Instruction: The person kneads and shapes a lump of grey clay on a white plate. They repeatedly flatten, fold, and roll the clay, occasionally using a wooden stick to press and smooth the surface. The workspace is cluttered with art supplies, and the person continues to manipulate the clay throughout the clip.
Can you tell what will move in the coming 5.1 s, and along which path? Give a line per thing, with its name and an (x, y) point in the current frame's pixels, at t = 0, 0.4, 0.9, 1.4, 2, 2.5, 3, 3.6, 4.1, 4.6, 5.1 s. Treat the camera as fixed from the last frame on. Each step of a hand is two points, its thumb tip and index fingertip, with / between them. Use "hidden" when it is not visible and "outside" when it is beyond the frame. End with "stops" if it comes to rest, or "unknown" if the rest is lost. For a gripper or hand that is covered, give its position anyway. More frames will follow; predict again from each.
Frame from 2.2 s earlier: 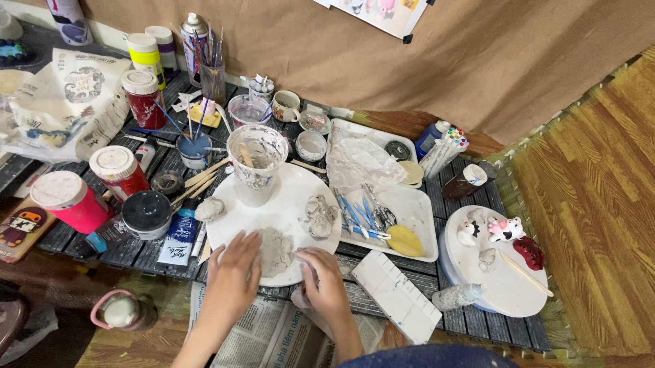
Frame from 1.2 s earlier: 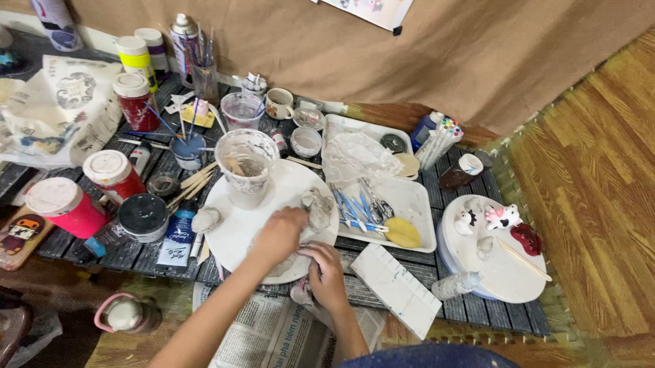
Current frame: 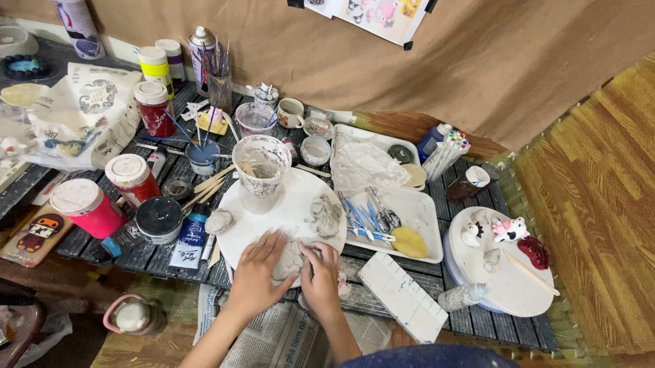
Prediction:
clay-smeared plastic cup: (261, 173) (261, 173) (261, 173) (261, 173) (261, 173) (261, 173) (261, 173) (261, 173) (261, 173) (261, 173) (289, 226)
flat wooden stick: (249, 170) (249, 170) (249, 170) (249, 170) (249, 170) (249, 170) (249, 170) (249, 170) (249, 170) (249, 170) (260, 193)
flattened grey clay disc: (288, 259) (285, 261) (285, 266) (282, 260) (290, 251) (297, 248) (299, 249) (304, 248) (303, 256) (284, 261) (285, 269)
left hand: (295, 273)/(281, 234) (291, 275)/(282, 240) (291, 279)/(281, 241) (289, 281)/(274, 241) (291, 280)/(275, 249) (302, 292)/(284, 255) (299, 292)/(287, 256) (309, 291)/(295, 255) (307, 294)/(282, 251) (258, 235)/(207, 196) (287, 241)/(284, 194)
right hand: (306, 262)/(301, 245) (300, 267)/(297, 246) (296, 269)/(292, 250) (317, 276)/(303, 255) (308, 278)/(296, 263) (293, 270)/(307, 229) (306, 245)/(302, 234) (308, 258)/(309, 239) (326, 243)/(319, 232) (301, 278)/(298, 254) (339, 267)/(341, 251)

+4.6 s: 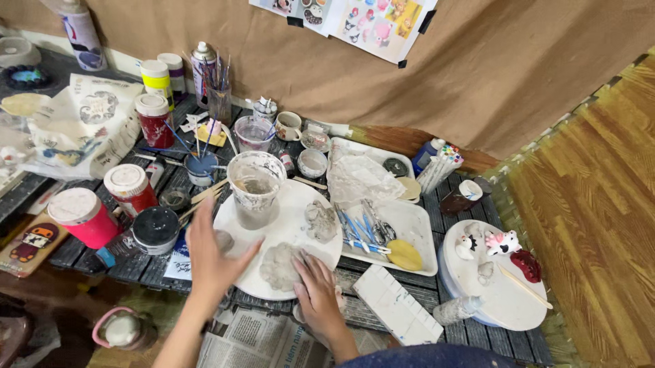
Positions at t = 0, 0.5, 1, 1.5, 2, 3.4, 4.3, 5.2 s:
clay-smeared plastic cup: (256, 188) (289, 232) (291, 242) (284, 240) (285, 246) (281, 233) (261, 188) (261, 188)
flat wooden stick: (242, 186) (255, 205) (269, 224) (283, 243) (295, 251) (325, 253) (310, 274) (304, 270)
left hand: (257, 242)/(209, 203) (286, 249)/(283, 202) (290, 256)/(285, 212) (289, 259)/(279, 211) (287, 257)/(282, 215) (284, 254)/(274, 203) (276, 292)/(272, 276) (273, 291)/(271, 276)
right hand: (298, 285)/(296, 261) (336, 274)/(338, 259) (293, 263)/(279, 253) (288, 257)/(283, 247) (288, 250)/(293, 244) (358, 254)/(356, 259) (321, 289)/(322, 289) (322, 285)/(320, 277)

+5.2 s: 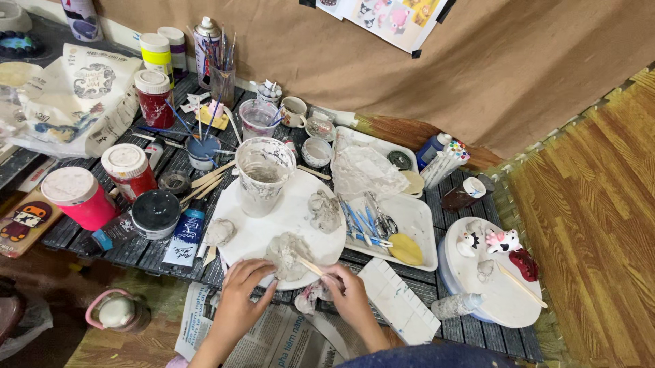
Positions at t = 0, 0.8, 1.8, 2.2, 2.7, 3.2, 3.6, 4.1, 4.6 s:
clay-smeared plastic cup: (264, 176) (264, 176) (287, 220) (291, 240) (290, 241) (282, 201) (266, 176) stops
flat wooden stick: (312, 267) (311, 261) (343, 250) (320, 244) (292, 237) (336, 238) (346, 249) (312, 270) (314, 266)
left hand: (274, 284)/(273, 268) (274, 287)/(274, 271) (279, 232)/(270, 193) (283, 241)/(279, 206) (278, 242)/(281, 207) (276, 229)/(260, 174) (263, 217)/(229, 165) (294, 287)/(277, 237) (293, 285)/(275, 236)
right hand: (323, 278)/(321, 270) (335, 274)/(331, 266) (360, 264)/(364, 255) (321, 248)/(318, 235) (308, 252)/(296, 244) (360, 251)/(357, 243) (363, 262)/(360, 258) (324, 283)/(324, 276) (324, 278)/(327, 276)

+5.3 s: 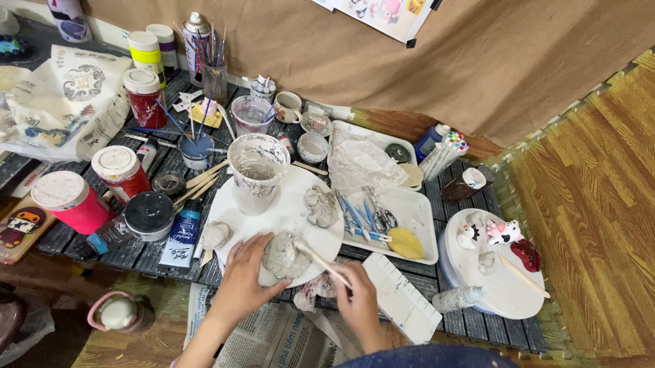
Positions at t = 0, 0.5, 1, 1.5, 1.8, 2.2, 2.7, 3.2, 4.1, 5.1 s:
flat wooden stick: (322, 263) (315, 264) (323, 264) (314, 257) (319, 258) (325, 270) (335, 237) (318, 158) stops
flattened grey clay disc: (286, 255) (287, 256) (286, 255) (287, 255) (287, 256) (287, 255) (287, 255) (242, 212) stops
large rough grey clay lump: (320, 206) (320, 206) (320, 206) (320, 206) (320, 206) (320, 206) (320, 206) (320, 206) (320, 240) (335, 229)
palm-sized grey clay piece: hidden hidden hidden hidden hidden hidden hidden hidden (325, 247) (359, 262)
left hand: (288, 283)/(268, 235) (288, 282)/(268, 233) (288, 283)/(267, 234) (288, 283)/(266, 235) (289, 283)/(266, 236) (289, 283)/(265, 237) (288, 283)/(262, 236) (258, 289)/(238, 247) (308, 288)/(299, 264) (346, 249)/(320, 216)
right hand: (333, 278)/(330, 271) (327, 279)/(327, 273) (333, 280)/(334, 278) (328, 271)/(325, 263) (330, 269)/(325, 258) (332, 284)/(330, 276) (349, 255)/(347, 244) (332, 189)/(342, 170) (307, 245)/(318, 242) (387, 251)/(372, 259)

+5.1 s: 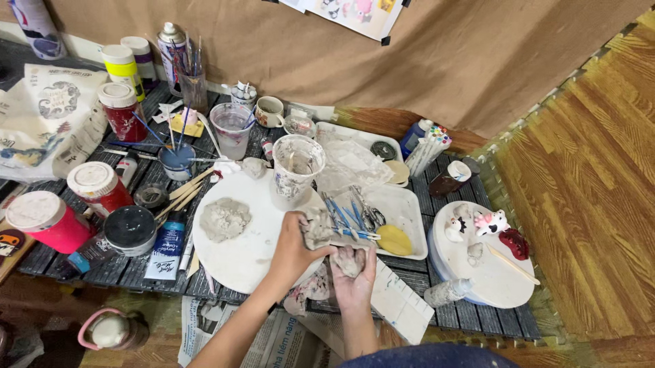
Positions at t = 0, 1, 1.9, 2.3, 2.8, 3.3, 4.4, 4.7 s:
palm-sized grey clay piece: (348, 261) (290, 287) (281, 265) (286, 280) (292, 281) (282, 278) (279, 265) (288, 267)
left hand: (333, 249)/(304, 217) (307, 280)/(305, 263) (275, 269)/(282, 252) (290, 301)/(284, 257) (286, 296)/(284, 267) (277, 290)/(274, 265) (266, 279)/(265, 260) (271, 285)/(274, 273)
right hand: (375, 248)/(360, 257) (295, 311)/(303, 250) (288, 284)/(294, 255) (301, 280)/(294, 261) (287, 293)/(293, 268) (285, 284)/(284, 266) (285, 272)/(284, 253) (296, 267)/(290, 249)

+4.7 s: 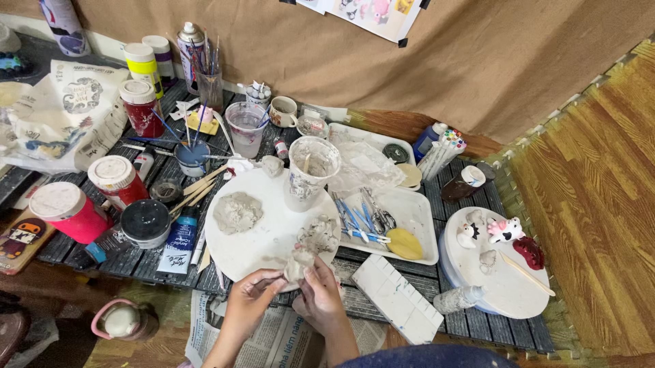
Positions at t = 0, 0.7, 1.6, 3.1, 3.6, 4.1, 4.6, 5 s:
palm-sized grey clay piece: (297, 268) (293, 277) (285, 274) (293, 277) (291, 275) (288, 278) (282, 271) (282, 271)
left hand: (280, 285)/(284, 273) (289, 290)/(286, 269) (282, 281)/(278, 271) (285, 279)/(284, 269) (283, 280)/(282, 264) (282, 279)/(280, 267) (267, 273)/(267, 262) (277, 280)/(267, 258)
right hand: (306, 268)/(300, 250) (301, 275)/(295, 265) (291, 276)/(288, 268) (297, 269)/(301, 256) (298, 273)/(298, 264) (296, 277)/(293, 271) (298, 268)/(292, 266) (295, 270)/(292, 256)

